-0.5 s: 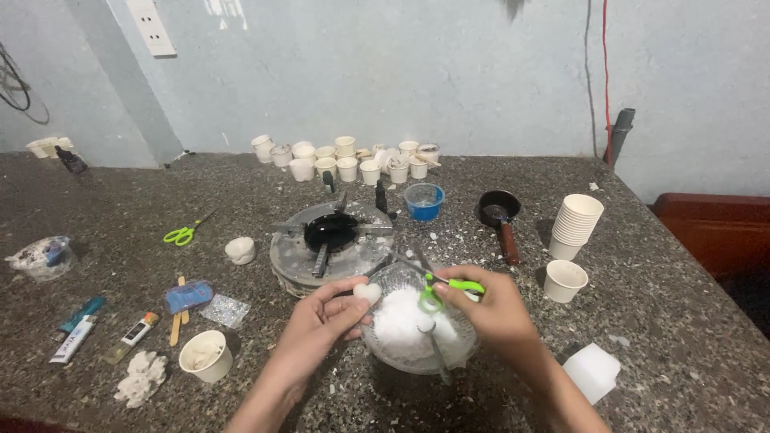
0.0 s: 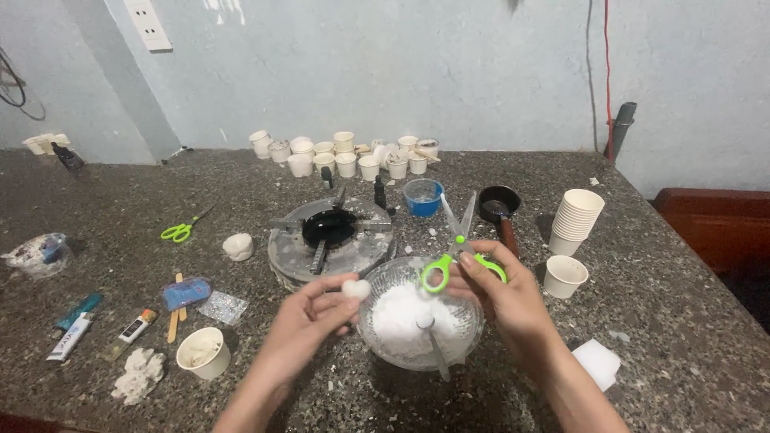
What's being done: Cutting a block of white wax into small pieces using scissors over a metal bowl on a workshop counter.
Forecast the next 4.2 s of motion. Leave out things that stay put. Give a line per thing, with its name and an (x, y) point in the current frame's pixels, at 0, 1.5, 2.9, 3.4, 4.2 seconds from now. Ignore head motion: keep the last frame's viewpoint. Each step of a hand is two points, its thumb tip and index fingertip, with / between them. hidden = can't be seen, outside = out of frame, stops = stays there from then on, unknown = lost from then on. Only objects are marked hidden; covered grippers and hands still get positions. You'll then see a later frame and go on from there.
white wax heart: (356, 290) (360, 310) (314, 364) stops
green-handled scissors: (461, 254) (452, 312) (433, 326) stops
clear bowl of white wax flakes: (420, 314) (420, 314) (418, 314) (418, 314) (405, 326)
left hand: (355, 309)/(357, 280) (353, 316)/(362, 298) (218, 318)/(213, 326) (224, 309)/(222, 318) (238, 305)/(240, 303)
right hand: (465, 261)/(456, 253) (398, 331)/(387, 297) (458, 295)/(461, 268) (451, 302)/(454, 282) (472, 281)/(464, 274)

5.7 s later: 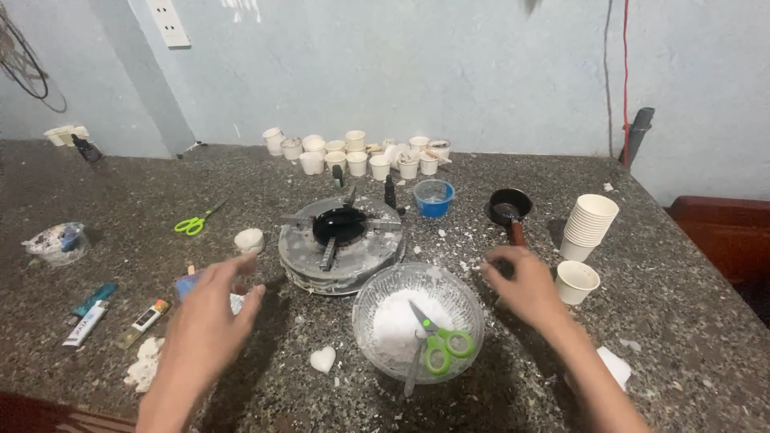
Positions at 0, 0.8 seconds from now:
left hand: (264, 291)/(255, 253) (286, 304)/(284, 283)

